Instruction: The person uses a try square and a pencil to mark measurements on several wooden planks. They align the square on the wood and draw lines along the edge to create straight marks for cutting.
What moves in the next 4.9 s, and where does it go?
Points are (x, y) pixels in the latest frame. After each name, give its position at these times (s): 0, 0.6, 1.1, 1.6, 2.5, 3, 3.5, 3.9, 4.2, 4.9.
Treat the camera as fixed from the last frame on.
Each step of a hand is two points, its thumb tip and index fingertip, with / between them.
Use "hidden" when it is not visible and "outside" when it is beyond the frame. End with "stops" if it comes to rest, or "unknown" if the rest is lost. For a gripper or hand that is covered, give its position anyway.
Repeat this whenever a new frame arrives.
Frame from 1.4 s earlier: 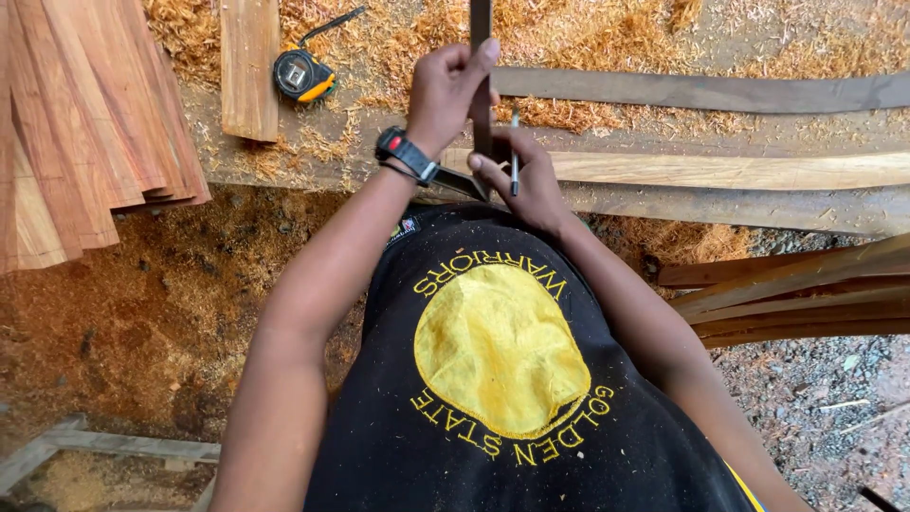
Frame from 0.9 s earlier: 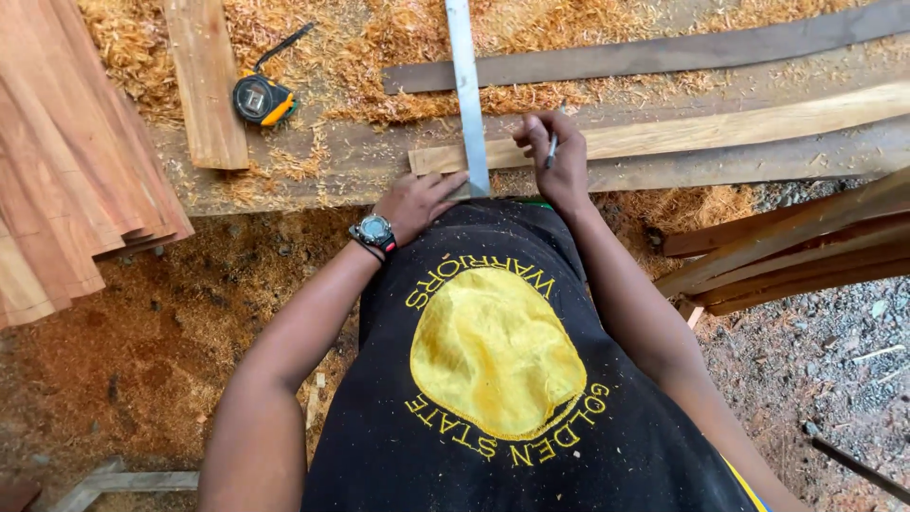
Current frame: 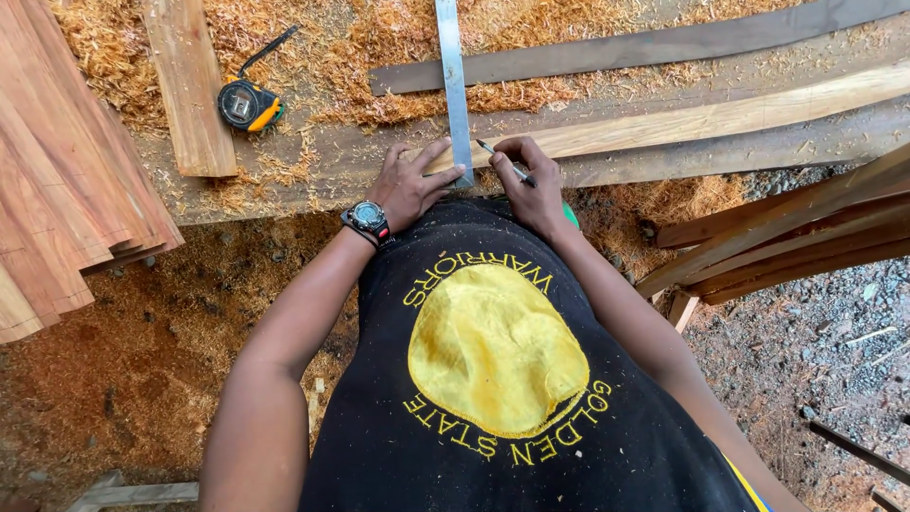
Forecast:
metal try square: (455, 100) (456, 101) (458, 103) (416, 131) (416, 92) (416, 93) (409, 100) (412, 95) stops
pencil: (505, 162) (502, 169) (507, 181) (539, 132) (380, 133) stops
left hand: (450, 188)/(466, 167) (449, 188)/(466, 167) (448, 186)/(465, 168) (429, 211)/(418, 208) (440, 174)/(448, 170) stops
right hand: (495, 155)/(495, 148) (494, 162)/(490, 157) (491, 173)/(488, 171) (513, 134)/(512, 128) (364, 147)/(384, 152) (362, 160)/(382, 161) (367, 158)/(387, 159) (365, 159)/(385, 159) (365, 164)/(385, 162) (371, 164)/(390, 157)

